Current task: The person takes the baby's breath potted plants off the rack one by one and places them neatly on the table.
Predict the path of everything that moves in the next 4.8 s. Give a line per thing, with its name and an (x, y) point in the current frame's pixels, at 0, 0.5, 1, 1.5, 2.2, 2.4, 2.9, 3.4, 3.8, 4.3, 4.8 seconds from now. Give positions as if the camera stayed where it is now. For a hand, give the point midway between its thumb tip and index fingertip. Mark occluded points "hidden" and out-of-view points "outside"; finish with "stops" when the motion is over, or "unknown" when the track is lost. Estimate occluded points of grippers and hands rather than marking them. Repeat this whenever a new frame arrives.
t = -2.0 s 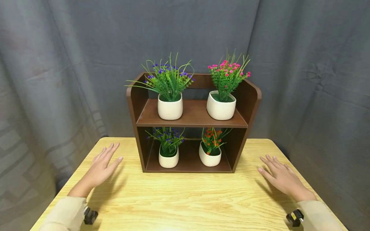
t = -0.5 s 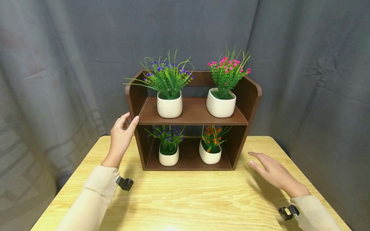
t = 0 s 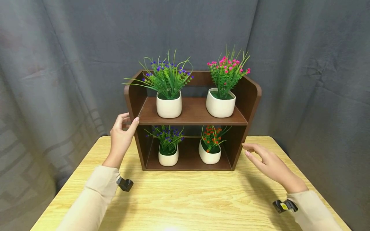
pink-flowered plant in white pot: (222, 92) (222, 92) (222, 92) (222, 92) (222, 93) (222, 93) (221, 94) (221, 95) (223, 97) (226, 99) (231, 103)
right hand: (248, 151) (243, 138) (239, 124) (235, 108) (231, 96) (228, 95) (227, 96) (228, 96) (230, 98) (233, 102) (237, 108)

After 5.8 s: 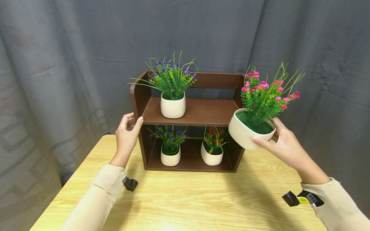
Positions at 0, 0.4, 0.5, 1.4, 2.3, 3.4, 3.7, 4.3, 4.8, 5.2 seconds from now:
pink-flowered plant in white pot: (256, 117) (268, 124) (271, 128) (283, 150) (289, 172) (292, 179) stops
right hand: (262, 127) (276, 136) (278, 139) (291, 157) (298, 177) (296, 183) (296, 182) (302, 179) (309, 169) (315, 164)

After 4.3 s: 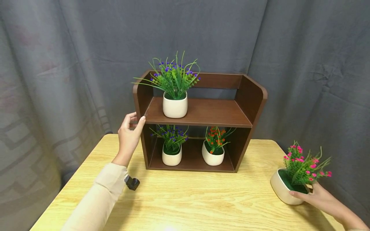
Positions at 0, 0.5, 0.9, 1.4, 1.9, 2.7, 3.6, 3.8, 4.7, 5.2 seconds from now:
right hand: (303, 179) (310, 170) (317, 164) (316, 149) (308, 138) (273, 132) (233, 123) (226, 121) (196, 108) (186, 101)

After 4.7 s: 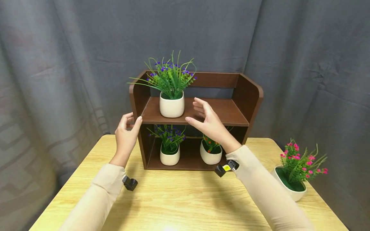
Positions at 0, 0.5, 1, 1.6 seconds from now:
right hand: (193, 108) (183, 100) (177, 96) (176, 95)

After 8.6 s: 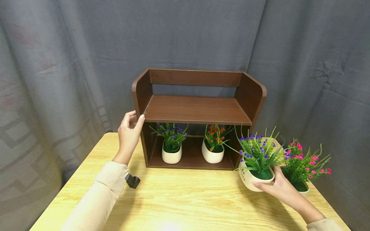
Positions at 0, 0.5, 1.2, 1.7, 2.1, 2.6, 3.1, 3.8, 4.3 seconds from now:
purple-flowered plant in white pot: (258, 166) (256, 171) (255, 176) stops
right hand: (266, 173) (260, 174) (258, 178) (258, 180) (260, 178) (270, 179) (276, 167) (272, 149) (268, 138)

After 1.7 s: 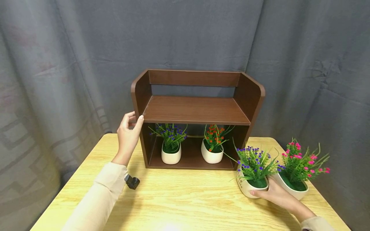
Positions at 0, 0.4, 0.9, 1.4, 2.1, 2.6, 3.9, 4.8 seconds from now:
right hand: (257, 179) (259, 177) (270, 178) (275, 167) (271, 149) (267, 137) (254, 114) (255, 116)

